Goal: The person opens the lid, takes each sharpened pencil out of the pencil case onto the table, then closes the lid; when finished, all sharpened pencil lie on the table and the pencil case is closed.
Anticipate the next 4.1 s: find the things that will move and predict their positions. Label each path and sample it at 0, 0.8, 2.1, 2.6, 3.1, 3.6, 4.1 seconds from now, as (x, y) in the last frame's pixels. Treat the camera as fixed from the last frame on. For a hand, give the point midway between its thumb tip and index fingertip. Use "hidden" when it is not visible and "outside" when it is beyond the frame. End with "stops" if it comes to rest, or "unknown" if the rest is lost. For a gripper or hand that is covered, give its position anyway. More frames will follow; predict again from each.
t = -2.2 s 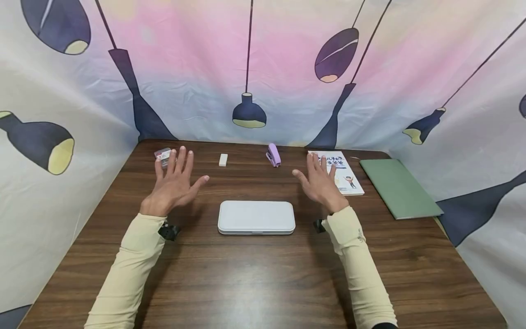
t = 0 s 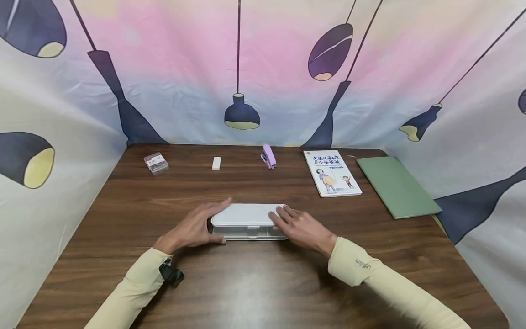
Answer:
white pencil case: (251, 223) (252, 212) stops
teal green pencil: hidden hidden hidden hidden (256, 210) (274, 200) (295, 201)
right hand: (266, 220) (275, 179) (259, 222) (262, 222) (265, 212) (282, 205) (300, 205)

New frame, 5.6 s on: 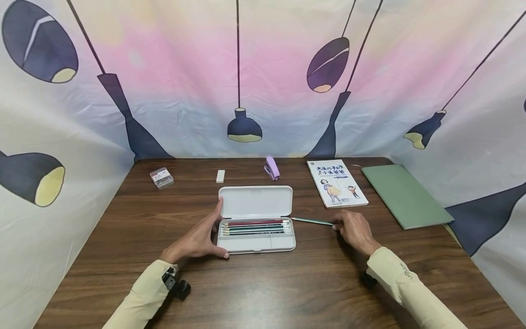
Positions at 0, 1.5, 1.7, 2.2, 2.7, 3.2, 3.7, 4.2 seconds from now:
red striped pencil: (256, 224) (256, 224) (257, 225) (256, 225) (257, 222) (268, 216) (283, 210) (304, 210)
right hand: (326, 225) (267, 227) (268, 227) (269, 227) (272, 221) (282, 217) (295, 215) (315, 214)

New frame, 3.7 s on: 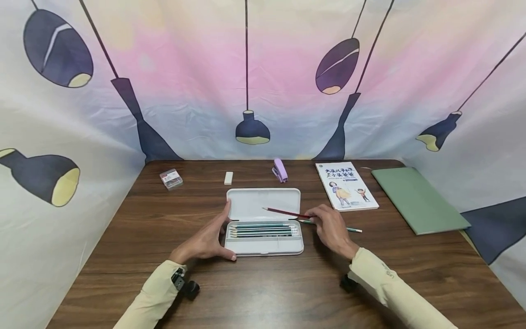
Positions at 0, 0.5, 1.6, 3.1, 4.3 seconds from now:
red striped pencil: (290, 213) (312, 213) (330, 229) stops
right hand: (303, 218) (323, 217) (343, 231) (281, 224) (273, 236)

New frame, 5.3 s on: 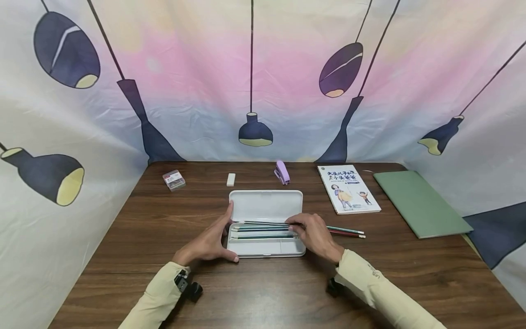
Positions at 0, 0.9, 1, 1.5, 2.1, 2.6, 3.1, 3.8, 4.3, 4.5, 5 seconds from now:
dark green striped pencil: (270, 223) (295, 219) (302, 218) (327, 225) (333, 235) (338, 239) stops
right hand: (281, 226) (308, 224) (313, 224) (335, 230) (345, 238) (347, 240) (346, 238) (288, 229) (275, 236) stops

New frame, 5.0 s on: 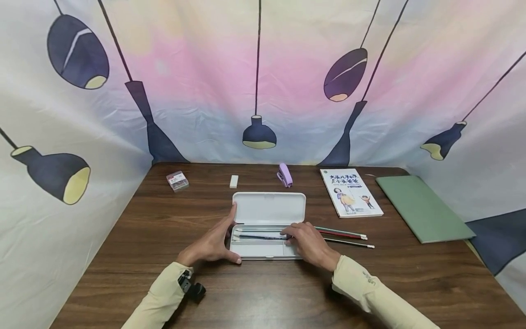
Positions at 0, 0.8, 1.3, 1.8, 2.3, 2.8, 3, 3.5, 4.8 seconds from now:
dark blue striped pencil: (267, 238) (281, 223) (299, 217) (316, 217) (335, 232) (341, 242) stops
right hand: (278, 239) (295, 228) (312, 223) (329, 225) (347, 235) (351, 246) (350, 249) (340, 241) (281, 240)

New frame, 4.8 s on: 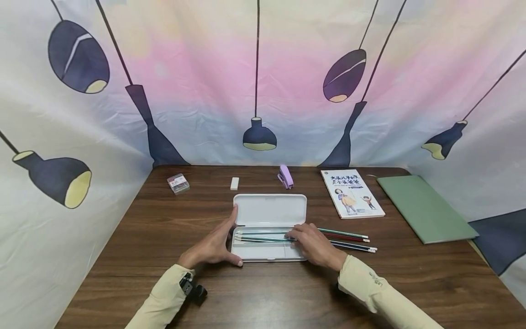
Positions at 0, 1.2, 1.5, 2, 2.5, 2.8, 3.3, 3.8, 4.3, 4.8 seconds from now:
teal green pencil: (268, 239) (270, 231) (277, 225) (294, 225) (329, 232) (339, 237) (342, 244) (344, 248) (345, 252) (347, 253)
right hand: (283, 242) (287, 233) (292, 229) (308, 230) (340, 237) (350, 242) (353, 250) (353, 254) (348, 246) (304, 230)

